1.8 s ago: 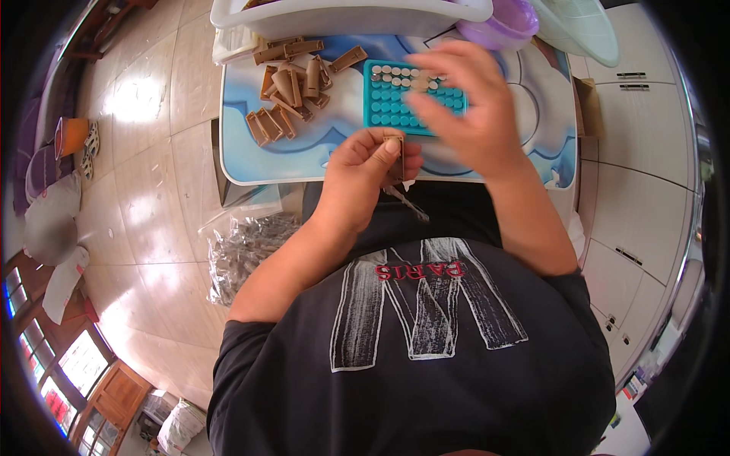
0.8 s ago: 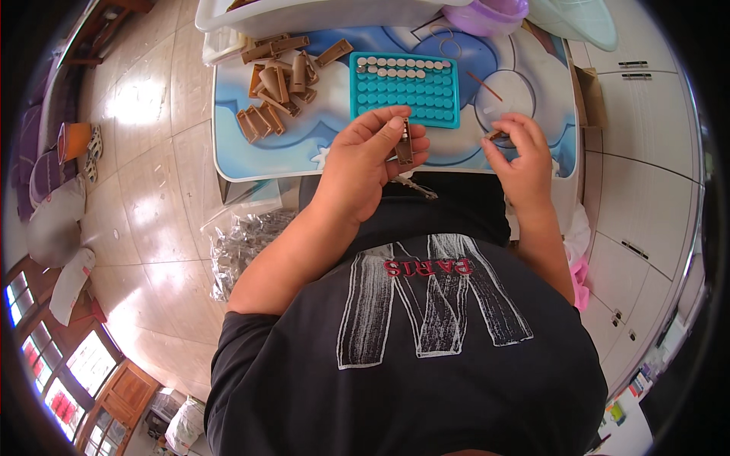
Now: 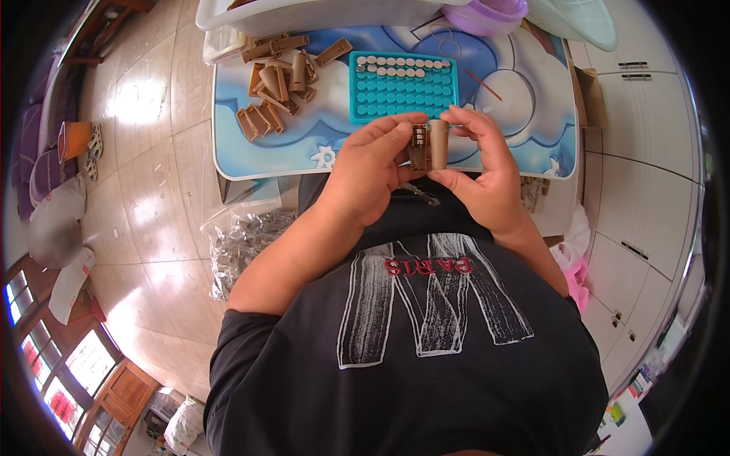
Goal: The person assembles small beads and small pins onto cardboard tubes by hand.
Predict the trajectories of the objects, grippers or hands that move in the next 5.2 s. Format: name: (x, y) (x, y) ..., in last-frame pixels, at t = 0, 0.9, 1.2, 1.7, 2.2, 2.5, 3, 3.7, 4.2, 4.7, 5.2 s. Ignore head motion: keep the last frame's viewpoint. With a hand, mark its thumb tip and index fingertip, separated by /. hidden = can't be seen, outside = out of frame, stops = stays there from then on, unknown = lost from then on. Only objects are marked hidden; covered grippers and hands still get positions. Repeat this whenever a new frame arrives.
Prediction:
brown tube half with attached light string: (419, 148) (412, 145) (428, 151) (438, 149) (432, 141) (434, 151) (436, 152) (421, 162) (414, 159) (414, 152) (421, 150)
brown tube cover half: (438, 145) (425, 140) (436, 148) (442, 145) (436, 137) (438, 148) (440, 148) (423, 162) (416, 159) (415, 152) (422, 150)
left hand: (402, 119)/(424, 119) (428, 154)/(421, 112) (427, 164)/(425, 122) (428, 162)/(422, 142) (427, 155)/(416, 138) (424, 159)/(410, 136) (423, 151)/(411, 146) (420, 140)/(438, 141) (412, 133)/(428, 133) (402, 124)/(426, 127) (410, 125)/(433, 127)
right hand: (436, 172)/(452, 110) (428, 174)/(437, 118) (442, 161)/(444, 131) (454, 151)/(451, 127) (452, 146)/(445, 121) (441, 155)/(434, 126) (438, 156)/(436, 128) outside outside (509, 24)/(499, 16) (450, 142)/(453, 132)

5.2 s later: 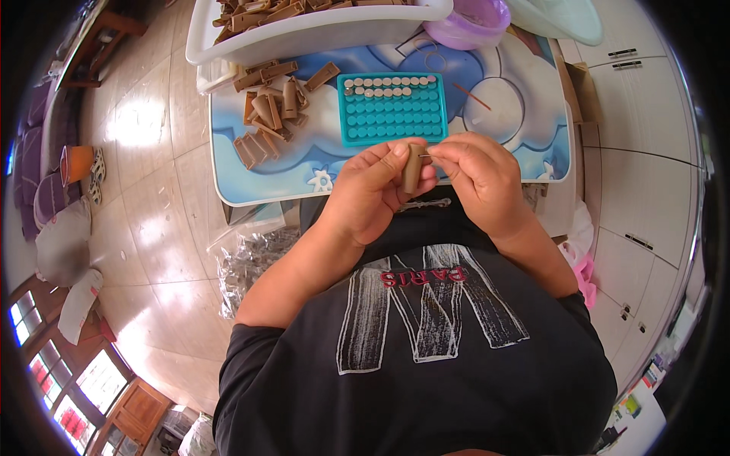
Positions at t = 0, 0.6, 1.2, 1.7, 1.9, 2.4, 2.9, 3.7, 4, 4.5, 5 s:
brown tube half with attached light string: (412, 169) (416, 171) (421, 174) (434, 200) (579, 197) hidden hidden hidden hidden hidden hidden
brown tube cover half: (413, 169) (417, 171) (422, 174) (435, 200) (579, 197) hidden hidden hidden hidden hidden hidden
bunch of wire light strings: hidden hidden hidden hidden hidden hidden outside outside outside (511, 92) (511, 92)
left hand: (399, 145)/(422, 145) (407, 145)/(426, 146) (409, 148)/(430, 149) (435, 168)/(449, 168) (394, 130)/(401, 121) (334, 152)/(336, 143) (336, 161)/(341, 154) (341, 170)/(344, 164) (340, 169)/(342, 163) (335, 169)/(340, 162) (329, 176)/(333, 171)
right hand: (440, 159)/(441, 149) (443, 167)/(447, 156) (444, 168)/(447, 161) (448, 196)/(442, 174) (602, 201)/(578, 176) (572, 180)/(571, 180) outside outside outside (554, 106)/(541, 75) (544, 37)/(542, 29)

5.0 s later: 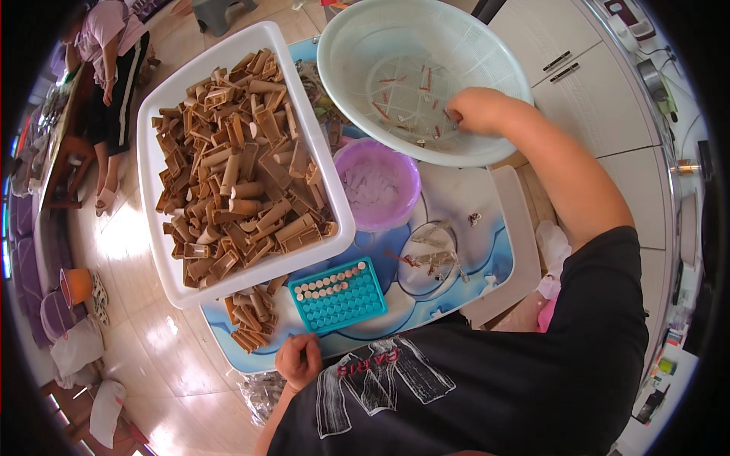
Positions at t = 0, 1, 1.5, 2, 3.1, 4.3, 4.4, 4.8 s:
pale green plastic basket: (422, 80) (422, 80) (422, 80) (422, 80) (396, 11) (428, 20) (457, 20) (472, 26)
right hand: (469, 129)/(464, 118) (448, 138)/(434, 119) (439, 73)/(438, 68) (466, 223)/(454, 206) (439, 50)/(455, 32) (487, 72)/(511, 37) (490, 74)/(507, 40) (499, 82)/(512, 62)

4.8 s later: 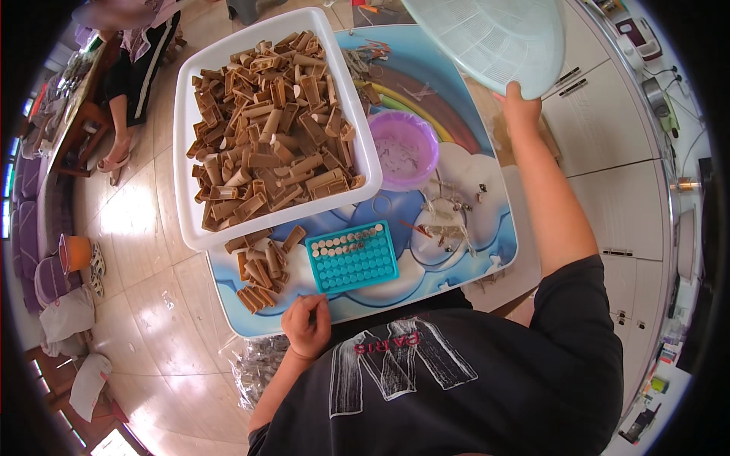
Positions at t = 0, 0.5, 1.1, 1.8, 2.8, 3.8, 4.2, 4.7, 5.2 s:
pale green plastic basket: (490, 32) (487, 55) (480, 138) stops
wire light string with small circuit board: hidden hidden hidden (490, 181) (368, 300) (365, 325) (367, 324) (385, 314) (393, 320)
left hand: (321, 301)/(320, 297) (320, 300)/(320, 297) (317, 296)/(318, 293) (311, 298)/(313, 293) (380, 299)/(382, 288) (377, 309)/(382, 308) (373, 307)/(382, 303) (383, 324)/(389, 317) (401, 344)/(399, 341)
right hand: (511, 84)/(523, 68) (506, 99)/(493, 99) (491, 148)/(480, 149) (497, 174)/(492, 171) (384, 296)/(385, 290) (390, 305)/(395, 303) (388, 315)/(393, 314) (396, 300)/(402, 300) (394, 291)/(401, 292)

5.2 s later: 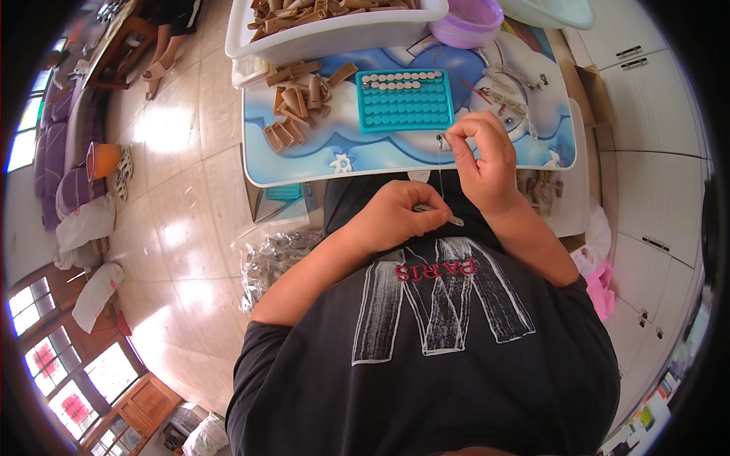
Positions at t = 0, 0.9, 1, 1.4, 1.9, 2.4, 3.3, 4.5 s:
wire light string with small circuit board: (443, 177) (455, 135) (456, 136) (446, 144) (405, 148) (409, 165) (383, 130) (389, 134)
brown tube half: hidden (286, 100) (286, 99) (286, 102) (409, 156) (408, 160) (384, 135) (390, 140)
left hand: (447, 217)/(444, 217) (297, 94)/(283, 96) (299, 94)/(284, 94) (270, 84)/(264, 76) (392, 136)/(411, 125) (398, 138)/(412, 126) (372, 121)/(376, 112) (375, 128)/(386, 119)
right hand: (451, 135)/(459, 134) (456, 123)/(452, 126) (454, 125)/(451, 128) (445, 134)/(444, 134) (415, 135)/(421, 131) (419, 137)/(421, 133) (393, 168)/(407, 135) (402, 167)/(400, 155)

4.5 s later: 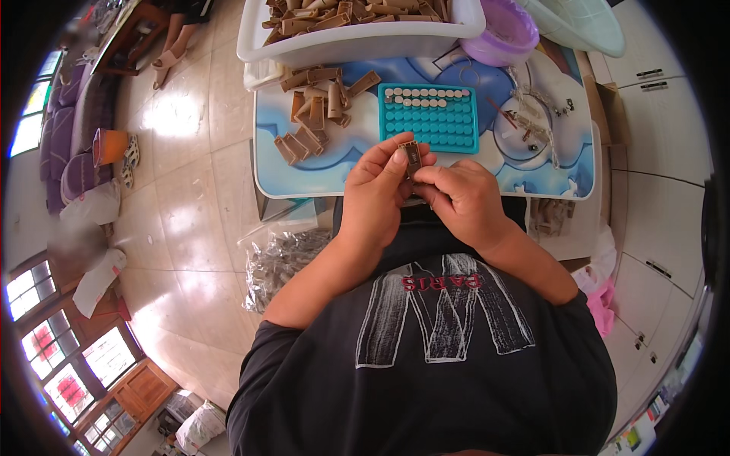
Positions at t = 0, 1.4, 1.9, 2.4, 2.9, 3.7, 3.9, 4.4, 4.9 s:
small silver button cell: hidden (446, 107) (416, 140) (411, 137) (413, 138) (412, 140) (411, 140) hidden hidden
small silver button cell: hidden hidden hidden hidden hidden hidden (439, 103) (435, 107) (409, 132)
right hand: (422, 191)/(422, 180) (453, 109)/(454, 102) (425, 144)/(431, 139) (421, 146)/(427, 141) (421, 146)/(428, 141) (460, 106)/(465, 100) (455, 92)/(456, 86) (441, 113)/(446, 106) (420, 136)/(426, 130)

